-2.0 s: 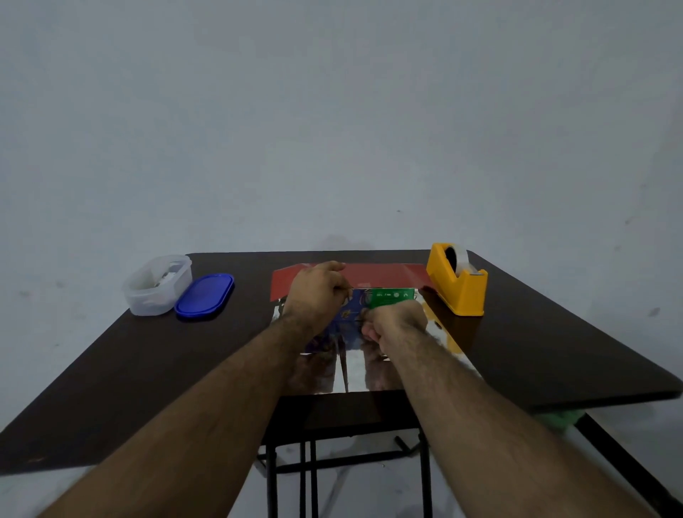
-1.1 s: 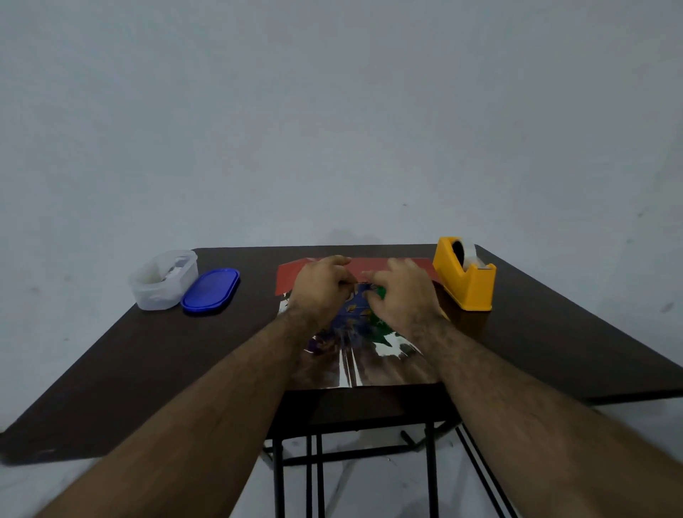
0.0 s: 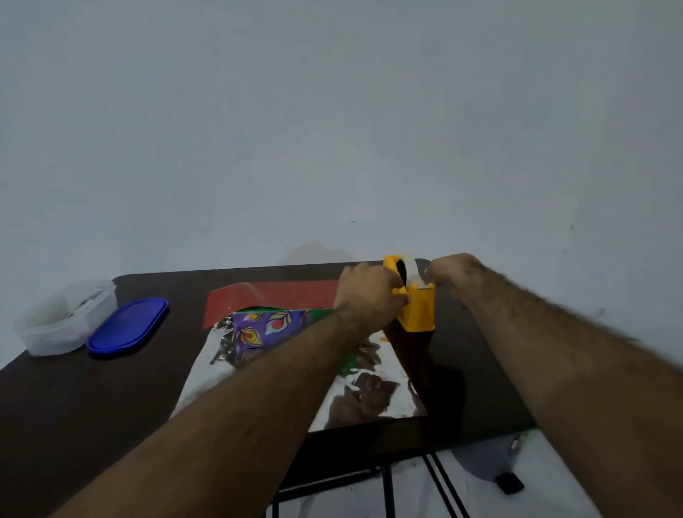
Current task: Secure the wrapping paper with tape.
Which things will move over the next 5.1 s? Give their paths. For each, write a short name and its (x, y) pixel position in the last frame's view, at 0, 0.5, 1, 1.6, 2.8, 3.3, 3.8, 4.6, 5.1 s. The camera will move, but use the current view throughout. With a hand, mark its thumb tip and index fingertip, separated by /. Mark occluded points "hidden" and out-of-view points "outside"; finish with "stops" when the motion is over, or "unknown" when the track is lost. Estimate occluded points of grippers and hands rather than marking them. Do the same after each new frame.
red and silver foil wrapping paper: (290, 342) (290, 342) (290, 342) (290, 342) (303, 348) (308, 349) (309, 350) (313, 349) (315, 349)
purple and green Paseo tissue pack: (288, 324) (288, 324) (288, 324) (288, 324) (301, 328) (308, 328) (309, 328) (313, 329) (315, 332)
piece of clear tape: hidden hidden hidden (416, 269) (340, 289) (343, 300) (343, 305) stops
left hand: (409, 295)/(398, 284) (415, 294)/(401, 299) (415, 294)/(402, 296) (401, 262)/(402, 269) (330, 290)/(322, 293) (335, 303)/(324, 305) (336, 307)/(323, 307) (341, 302)/(345, 294) (338, 311)/(334, 304)
right hand: (432, 277)/(444, 282) (419, 277)/(424, 288) (423, 297)/(427, 295) (422, 270)/(424, 271) (357, 312)/(356, 302) (361, 312)/(360, 302) (358, 310)/(359, 302) (366, 311)/(359, 306) (366, 313)/(357, 304)

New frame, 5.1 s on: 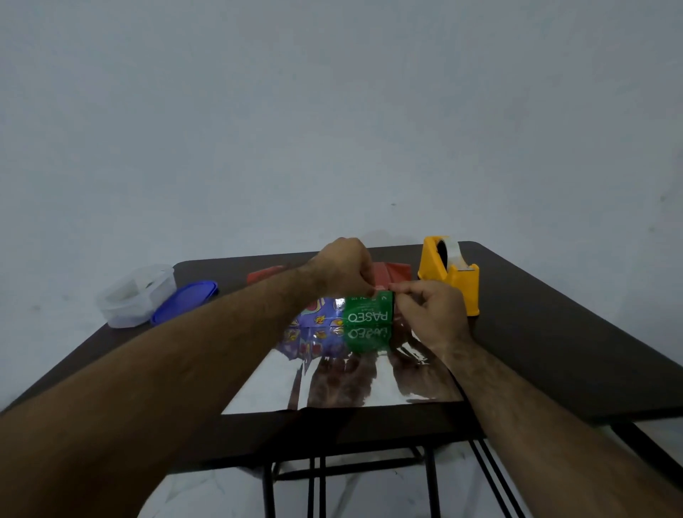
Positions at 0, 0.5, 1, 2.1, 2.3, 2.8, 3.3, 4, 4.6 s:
red and silver foil wrapping paper: (341, 327) (339, 326) (326, 324) (326, 324) (326, 324) (326, 324) (326, 324) (326, 324) (312, 327)
purple and green Paseo tissue pack: (340, 310) (338, 309) (327, 307) (327, 307) (327, 307) (327, 307) (327, 307) (327, 307) (315, 310)
piece of clear tape: hidden hidden hidden hidden (469, 277) (471, 284) (407, 249) (308, 249) (299, 257)
left hand: (371, 292)/(368, 286) (349, 278)/(354, 273) (462, 282)/(436, 278) (455, 278)/(441, 279) (453, 277)/(441, 275) (434, 275)/(437, 273) (405, 249)/(396, 255) (295, 260)/(297, 260) (292, 265)/(288, 267)
right hand: (401, 295)/(391, 286) (401, 291)/(391, 276) (470, 261)/(483, 264) (471, 283)/(483, 285) (465, 279)/(475, 288) (476, 288)/(481, 292) (412, 244)/(411, 249) (308, 238)/(314, 242) (321, 305)/(319, 290)

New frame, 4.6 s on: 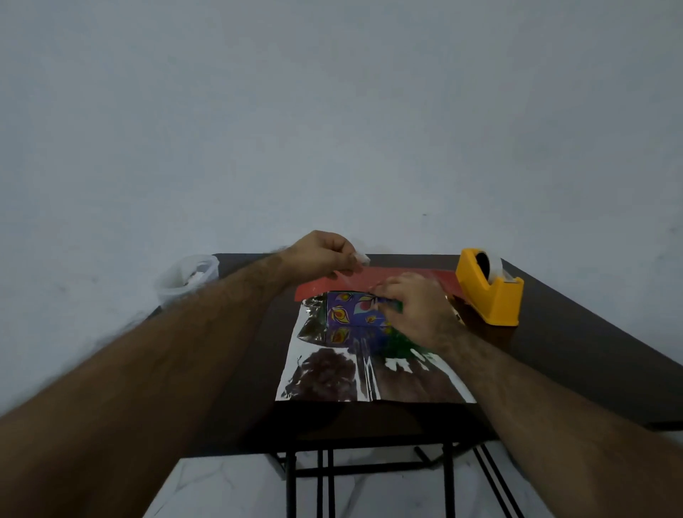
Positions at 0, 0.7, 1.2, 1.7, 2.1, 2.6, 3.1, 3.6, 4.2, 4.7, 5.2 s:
piece of clear tape: (362, 258) (358, 272) (358, 283) (355, 287) (354, 290) (355, 291) (356, 292) (357, 290) (352, 292) hidden hidden
left hand: (356, 265)/(348, 266) (347, 273)/(347, 279) (343, 280)/(343, 285) (340, 288)/(339, 293) (342, 290)/(337, 295) (343, 289)/(341, 293) (340, 297)/(331, 290) (344, 285)/(347, 281) (341, 293)/(339, 293) (345, 298)/(339, 293) (343, 310)/(355, 280)
right hand: (377, 305)/(373, 291) (376, 298)/(373, 290) (375, 293)/(372, 289) (368, 275)/(388, 303) (357, 282)/(376, 292) (356, 288)/(376, 292) (359, 292)/(376, 292) (359, 290)/(372, 292) (358, 294)/(367, 292) (377, 303)/(374, 287) (407, 308)/(419, 283)

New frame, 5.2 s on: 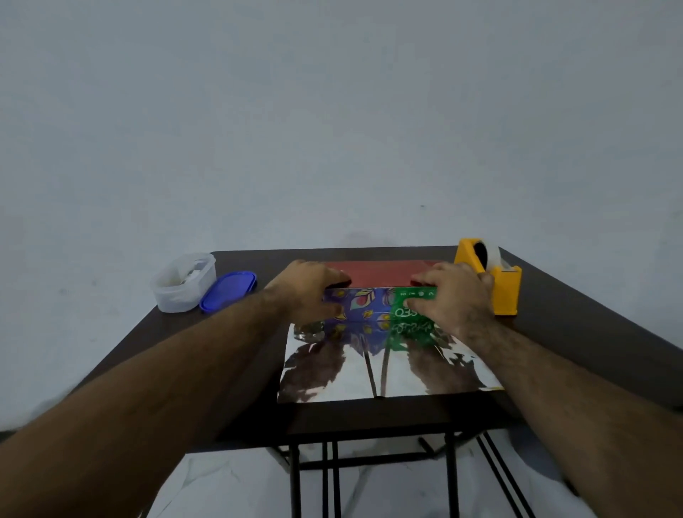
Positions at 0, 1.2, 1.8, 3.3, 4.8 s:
red and silver foil wrapping paper: (378, 320) (357, 326) (378, 331) (351, 327) (362, 335)
left hand: (339, 304)/(351, 274) (336, 295)/(333, 303) (383, 342)/(377, 309) (317, 305)/(326, 291) (307, 289)/(303, 286)
right hand: (403, 299)/(415, 275) (376, 307)/(374, 280) (448, 312)/(451, 322) (368, 303)/(361, 285) (390, 289)/(385, 277)

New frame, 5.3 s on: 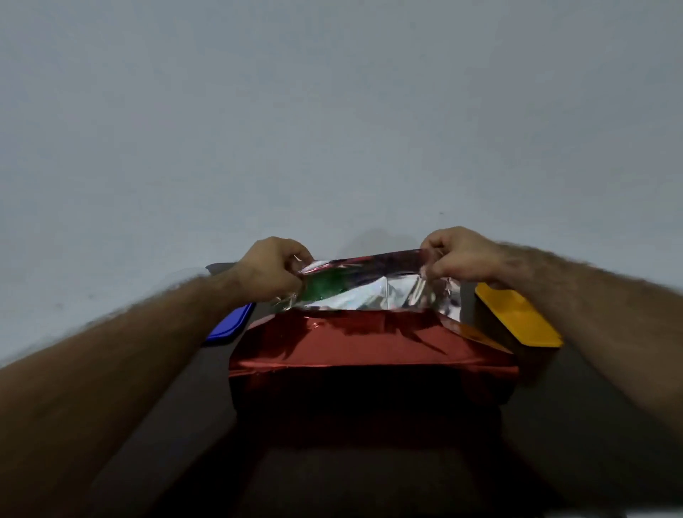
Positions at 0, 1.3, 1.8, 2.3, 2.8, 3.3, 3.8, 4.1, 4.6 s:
red and silver foil wrapping paper: (374, 347) (360, 370) (364, 373) (361, 370) (362, 361) (371, 370) (373, 368) (365, 366) (361, 362)
left hand: (292, 289)/(307, 272) (337, 290)/(323, 284) (351, 308)/(351, 312) (347, 291)/(352, 281) (354, 270)/(371, 267) (355, 321)/(370, 312) (303, 336)/(305, 340) (284, 346)/(287, 345) (304, 341)/(321, 320)
right hand: (430, 280)/(430, 267) (362, 409)/(360, 337) (364, 409)/(356, 332) (363, 410)/(354, 334) (354, 401)/(379, 323) (388, 381)/(390, 321) (387, 380)/(396, 323) (382, 381)/(406, 342) (374, 372)/(383, 324)

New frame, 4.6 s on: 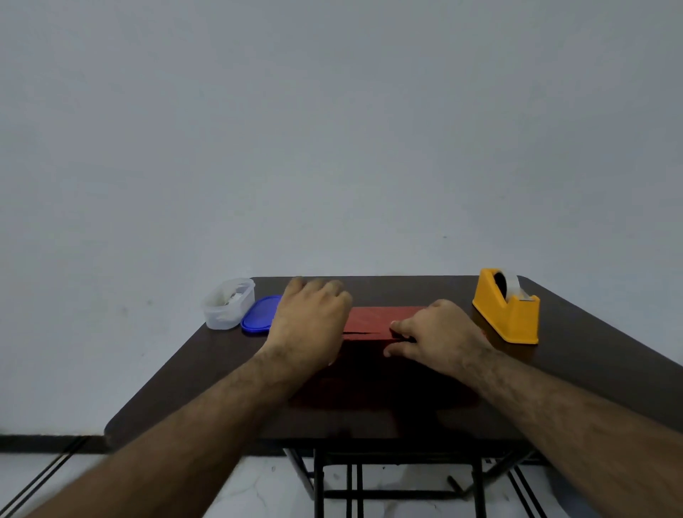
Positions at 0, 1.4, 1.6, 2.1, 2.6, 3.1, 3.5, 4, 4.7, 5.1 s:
red and silver foil wrapping paper: (371, 341) (393, 327) (394, 327) (395, 328) (399, 326) (396, 326) (393, 325) stops
left hand: (332, 322)/(343, 309) (391, 331)/(384, 322) (391, 331)/(387, 320) (391, 336)/(385, 313) (392, 335)/(395, 315) (393, 338)/(395, 320) (395, 340)/(396, 323) (394, 341)/(394, 323) (391, 337)/(390, 319) (391, 337)/(390, 318)
right hand: (381, 349)/(389, 318) (400, 335)/(419, 333) (399, 334)/(420, 333) (402, 330)/(416, 321) (402, 330)/(423, 330) (493, 266)/(501, 273) (529, 293)/(535, 297) (522, 294)/(523, 291) (528, 313)/(530, 305) (519, 305)/(531, 312)

